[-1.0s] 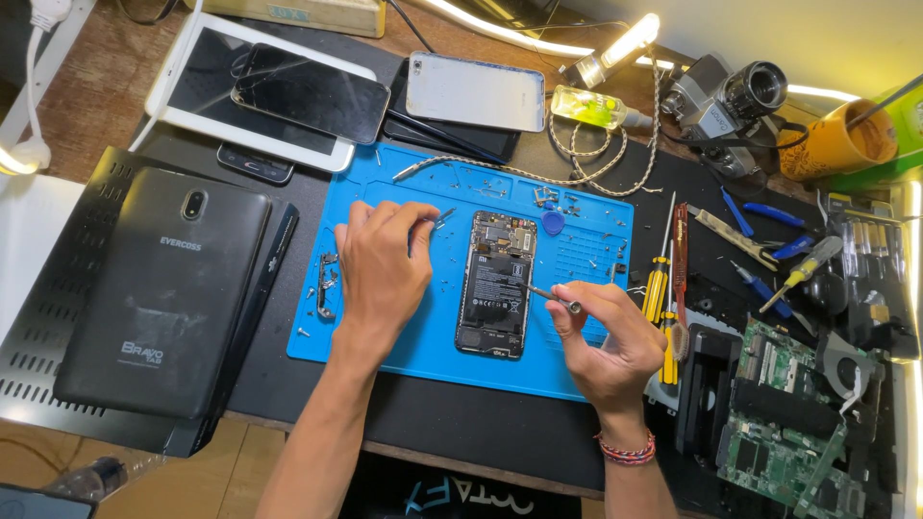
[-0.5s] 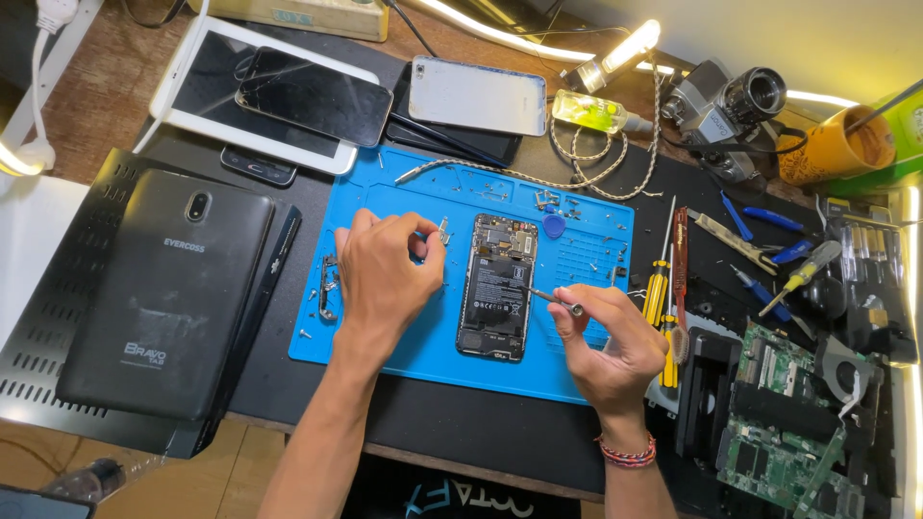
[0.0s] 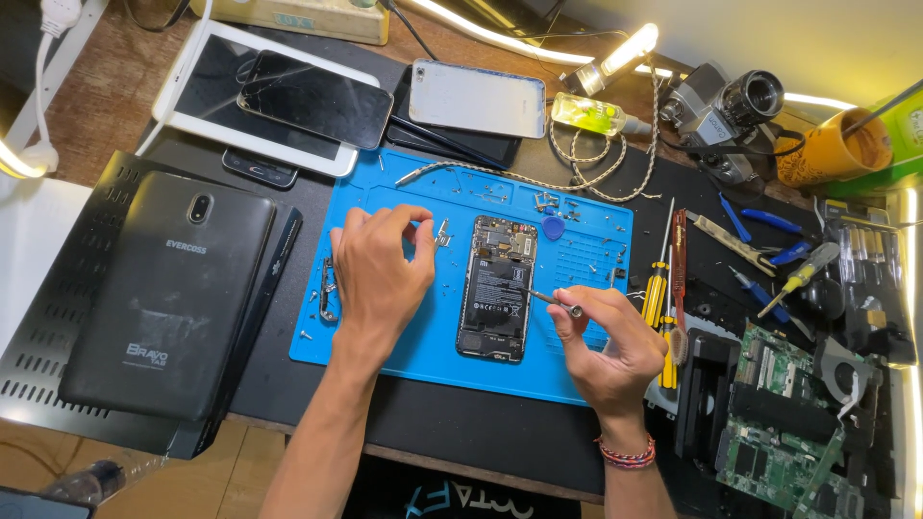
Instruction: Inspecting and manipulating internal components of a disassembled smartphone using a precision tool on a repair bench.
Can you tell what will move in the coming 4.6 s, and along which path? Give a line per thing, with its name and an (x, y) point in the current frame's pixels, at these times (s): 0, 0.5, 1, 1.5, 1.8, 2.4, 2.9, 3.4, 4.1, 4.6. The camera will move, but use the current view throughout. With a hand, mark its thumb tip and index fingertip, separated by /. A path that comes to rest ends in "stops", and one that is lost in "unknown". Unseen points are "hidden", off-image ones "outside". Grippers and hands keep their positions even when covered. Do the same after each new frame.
precision screwdriver: (555, 301) (570, 266) (562, 218) (576, 213) (581, 219) (572, 221) (552, 220) stops
left hand: (423, 226)/(429, 224) (469, 204)/(485, 190) (483, 211)/(499, 194) (483, 242)/(499, 195) (470, 242)/(500, 201) (463, 212)/(497, 197) (452, 220)/(482, 238) (457, 234)/(477, 258) (444, 204)/(483, 207) (441, 196)/(478, 185)
right hand: (547, 302)/(556, 291) (569, 263)/(584, 250) (569, 205)/(581, 197) (585, 201)/(597, 196) (591, 204)/(603, 199) (576, 206)/(588, 197) (558, 213)/(573, 203) (559, 214)/(571, 206) stops

